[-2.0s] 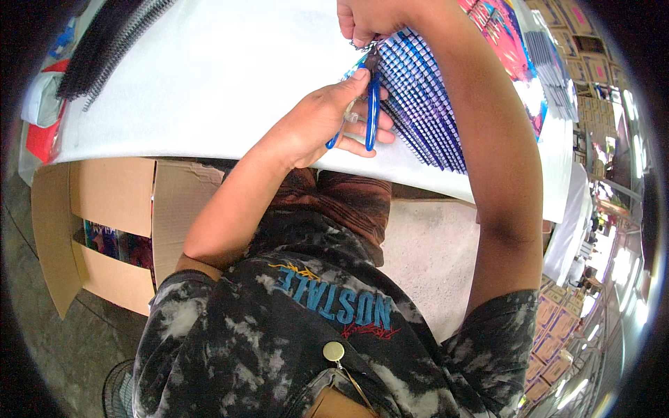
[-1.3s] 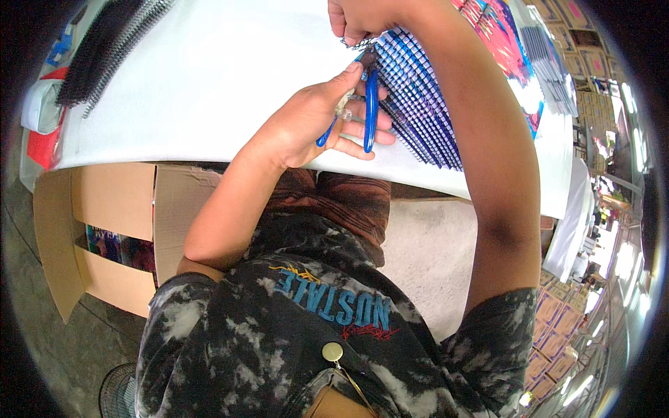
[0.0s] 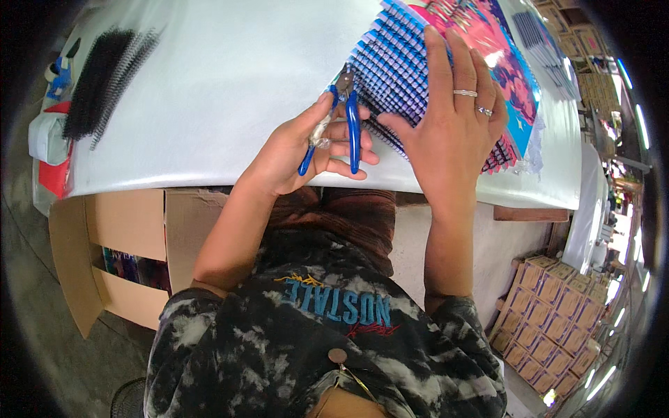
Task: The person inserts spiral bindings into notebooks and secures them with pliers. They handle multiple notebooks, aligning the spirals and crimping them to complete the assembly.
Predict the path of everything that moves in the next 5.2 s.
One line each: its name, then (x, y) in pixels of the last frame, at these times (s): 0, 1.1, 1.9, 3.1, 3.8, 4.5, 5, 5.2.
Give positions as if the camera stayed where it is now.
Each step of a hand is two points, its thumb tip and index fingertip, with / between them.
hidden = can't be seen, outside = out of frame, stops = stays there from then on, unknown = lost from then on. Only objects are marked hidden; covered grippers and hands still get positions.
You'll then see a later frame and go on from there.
blue-handled pliers: (340, 113) (326, 119) (321, 124) (314, 130) (321, 100) (304, 127) stops
left hand: (321, 90)/(367, 113) (317, 88)/(360, 118) (313, 88)/(351, 121) (303, 93)/(342, 124) (331, 115)/(311, 131) (307, 102)/(327, 135) (304, 98)/(330, 133) (309, 103)/(313, 136)
right hand: (395, 115)/(428, 36) (388, 106)/(418, 26) (383, 110)/(414, 34) (387, 96)/(367, 50) (368, 92)/(349, 52) (357, 95)/(340, 56) stops

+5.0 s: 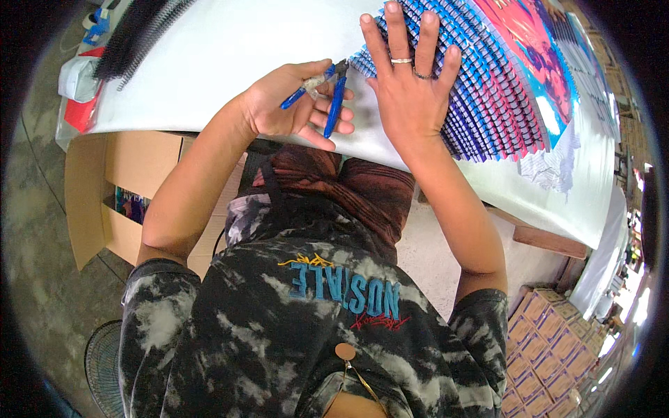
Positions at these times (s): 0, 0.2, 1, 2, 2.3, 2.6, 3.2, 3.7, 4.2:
blue-handled pliers: (327, 90) (326, 93) (228, 35) stops
stack of pink and blue notebooks: (507, 61) (507, 61) (469, 48) (427, 5) outside (481, 23) (501, 42) hidden outside
stack of purple and yellow notebooks: (463, 138) (463, 138) (408, 102) (396, 60) (398, 52) (511, 60) stops
left hand: (332, 59)/(354, 99) (336, 66)/(338, 101) (360, 110)/(335, 67) outside outside outside (514, 20)/outside unknown
right hand: (386, 68)/(374, 26) (385, 66)/(374, 24) (467, 135)/(491, 106) (458, 72)/(449, 52) (496, 70)/(459, 47) (568, 48)/(504, 16) (544, 72)/(513, 37) unknown

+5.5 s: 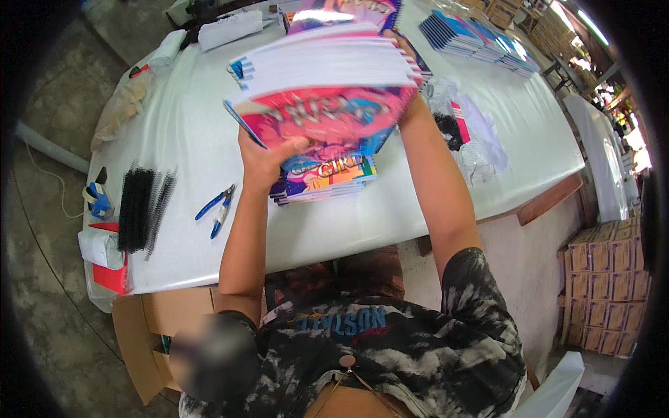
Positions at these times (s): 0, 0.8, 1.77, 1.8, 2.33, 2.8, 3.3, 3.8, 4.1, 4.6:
stack of pink and blue notebooks: (326, 99) (192, 156) (481, 258) (483, 260) (465, 258) (276, 206) (291, 299) (283, 225) (286, 239) (177, 78)
purple spiral notebook: (343, 17) (322, 134) stops
left hand: (306, 140)/(272, 100) (153, 198)/(171, 164) (397, 215)/(404, 198) (404, 228)/(409, 204) (414, 338)/(400, 219) (260, 259)/(230, 213) (236, 320)/(229, 309) (266, 260)/(259, 227) (270, 259)/(264, 230) (161, 152)/(163, 125)
right hand: (387, 34)/(375, 39) (376, 99)/(351, 74) (444, 258)/(422, 228) (444, 258)/(422, 228) (439, 254)/(430, 218) (317, 259)/(333, 203) (330, 283)/(343, 266) (304, 254)/(313, 211) (312, 246)/(317, 210) (225, 119)/(273, 30)

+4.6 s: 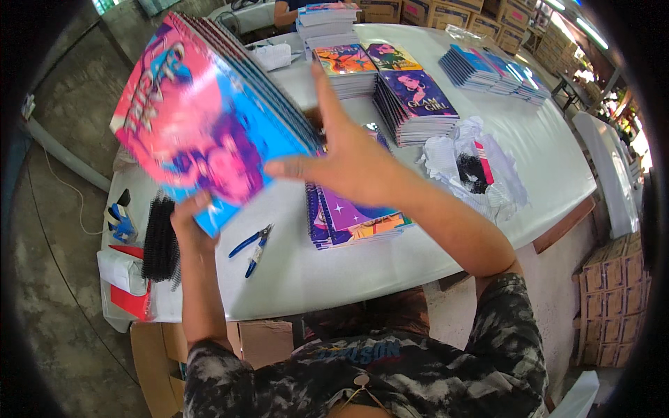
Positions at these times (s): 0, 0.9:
stack of pink and blue notebooks: (214, 120) (217, 187)
left hand: (199, 196)/(198, 167) (192, 212)/(169, 207)
right hand: (280, 177)/(318, 83) (388, 245)/(386, 198)

